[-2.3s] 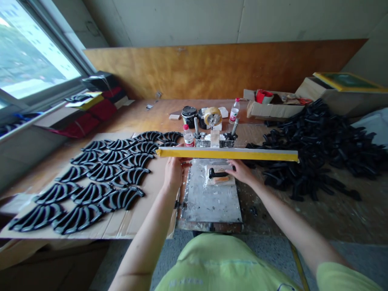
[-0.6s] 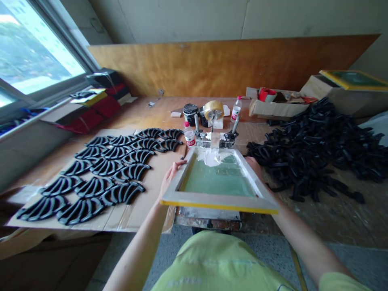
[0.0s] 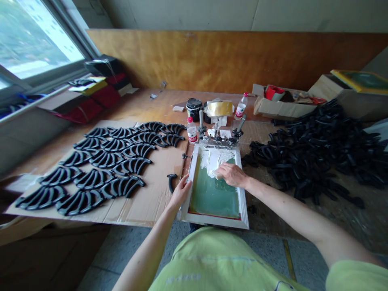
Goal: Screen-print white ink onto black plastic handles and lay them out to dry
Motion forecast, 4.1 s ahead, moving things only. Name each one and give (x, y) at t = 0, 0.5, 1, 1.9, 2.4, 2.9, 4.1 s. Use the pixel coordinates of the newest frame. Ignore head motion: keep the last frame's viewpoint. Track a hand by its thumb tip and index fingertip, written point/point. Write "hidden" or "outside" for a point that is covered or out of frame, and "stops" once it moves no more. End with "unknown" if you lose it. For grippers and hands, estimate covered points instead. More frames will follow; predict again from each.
yellow-edged screen printing frame: (216, 186) (217, 186) (233, 150) (234, 149) (234, 149) (222, 177) (218, 187)
small wooden squeegee: (219, 167) (217, 160) (220, 136) (220, 136) (220, 136) (220, 136) (216, 148)
black plastic handle: hidden hidden (221, 171) (168, 183) (166, 187) stops
left hand: (192, 181)/(190, 176) (191, 180)/(189, 173) (181, 143)/(191, 144) (171, 189)/(171, 189) (169, 160)/(175, 163) (179, 162)/(186, 161) (186, 176)/(187, 171)
right hand: (223, 172)/(219, 174) (217, 164)/(212, 159) (235, 164)/(234, 160) unknown

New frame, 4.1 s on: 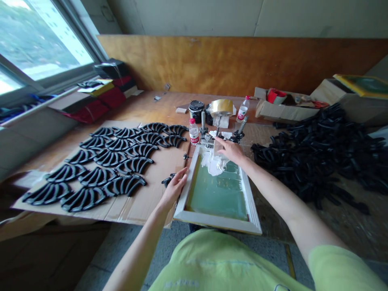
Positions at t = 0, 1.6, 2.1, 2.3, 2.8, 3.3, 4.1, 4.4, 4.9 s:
yellow-edged screen printing frame: (218, 186) (234, 148) (221, 184) (217, 187) (215, 187) (216, 187) (231, 148) stops
small wooden squeegee: (218, 148) (219, 147) (219, 147) (219, 147) (216, 167) (218, 168) (224, 136) stops
black plastic handle: hidden (220, 171) hidden hidden hidden hidden (219, 169) (160, 188) (163, 198)
left hand: (188, 175)/(188, 170) (177, 148)/(183, 154) (185, 172)/(190, 169) (192, 182)/(189, 174) (192, 184)/(190, 178) (192, 183)/(191, 177) (203, 168)/(207, 171) (163, 190)/(172, 197) (169, 174)/(169, 184)
right hand: (220, 151)/(218, 139) (222, 174)/(216, 172) unknown

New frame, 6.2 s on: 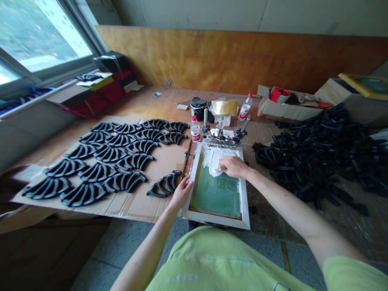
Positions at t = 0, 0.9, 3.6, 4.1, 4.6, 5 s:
yellow-edged screen printing frame: (218, 185) (241, 144) (219, 150) stops
small wooden squeegee: (221, 165) (224, 133) stops
black plastic handle: (359, 208) (359, 208) (359, 208) (357, 205) (326, 183) (316, 184)
left hand: (192, 181)/(191, 175) (182, 137)/(192, 139) unknown
right hand: (223, 169)/(221, 171) (239, 158)/(239, 155) (209, 165)/(207, 162) (361, 204)/(368, 211) (326, 183)/(319, 182) (296, 182)/(293, 180)

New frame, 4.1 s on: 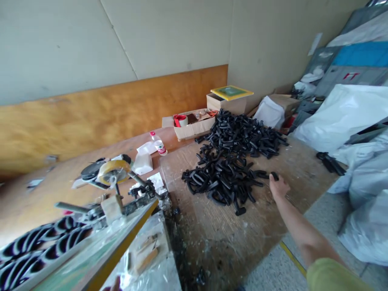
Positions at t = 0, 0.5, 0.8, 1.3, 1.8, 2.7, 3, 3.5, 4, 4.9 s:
yellow-edged screen printing frame: (85, 255) (85, 255) (85, 255) (85, 255) (85, 255) outside outside outside outside outside
small wooden squeegee: (113, 210) (113, 210) (113, 210) (113, 210) (113, 210) (113, 210) (119, 230) (108, 275) (89, 246) (63, 251)
black plastic handle: (271, 175) (246, 174) (242, 179) stops
black plastic handle: hidden hidden (228, 192) (204, 217) outside hidden hidden hidden hidden outside
right hand: (271, 175)/(278, 175) (244, 176)/(242, 176) (226, 194)/(225, 191) (207, 210)/(211, 204) (133, 269)/(129, 262) (157, 217)/(155, 210) (120, 236)/(116, 232) (123, 272)/(121, 279) (115, 235)/(101, 222) (170, 226)/(165, 224)

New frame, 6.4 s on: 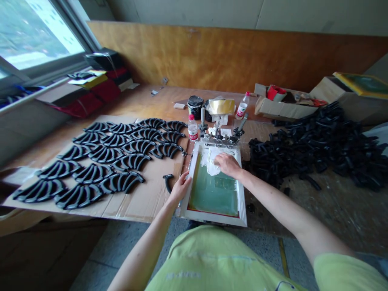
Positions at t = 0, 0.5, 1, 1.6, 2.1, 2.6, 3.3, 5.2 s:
yellow-edged screen printing frame: (215, 183) (216, 185) (228, 158) (231, 147) (231, 147) (222, 174) (215, 183) (227, 147)
small wooden squeegee: (218, 161) (218, 171) (222, 134) (222, 134) (222, 134) (222, 134) (220, 166) (227, 133)
black plastic handle: hidden hidden (220, 170) (176, 177) (166, 187) (165, 187) stops
left hand: (192, 178)/(190, 173) (191, 178)/(190, 173) (179, 146)/(189, 146) (183, 179)/(187, 189) (172, 175)/(169, 184) (183, 157)/(191, 160) (191, 180)/(190, 175) unknown
right hand: (218, 161)/(216, 161) (220, 172)/(215, 173) (245, 143)/(244, 141) (233, 173)/(228, 171) (234, 170)/(231, 166) (242, 160)/(239, 157) (220, 170)/(219, 171) (252, 172)/(250, 166)

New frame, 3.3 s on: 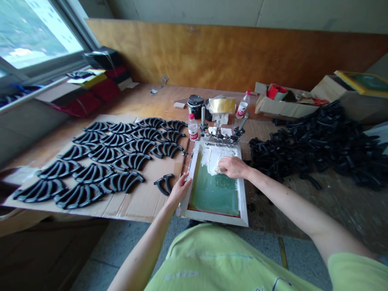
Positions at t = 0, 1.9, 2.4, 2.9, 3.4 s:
yellow-edged screen printing frame: (215, 183) (228, 146) (228, 143) (217, 180) (216, 183)
small wooden squeegee: (221, 166) (229, 133) (229, 133) (229, 133) (218, 161)
black plastic handle: hidden (253, 167) (225, 168) hidden hidden
right hand: (221, 169)/(220, 171) (253, 171)/(250, 165) (232, 170)/(224, 167) (248, 157)/(241, 153) (222, 164)/(218, 165)

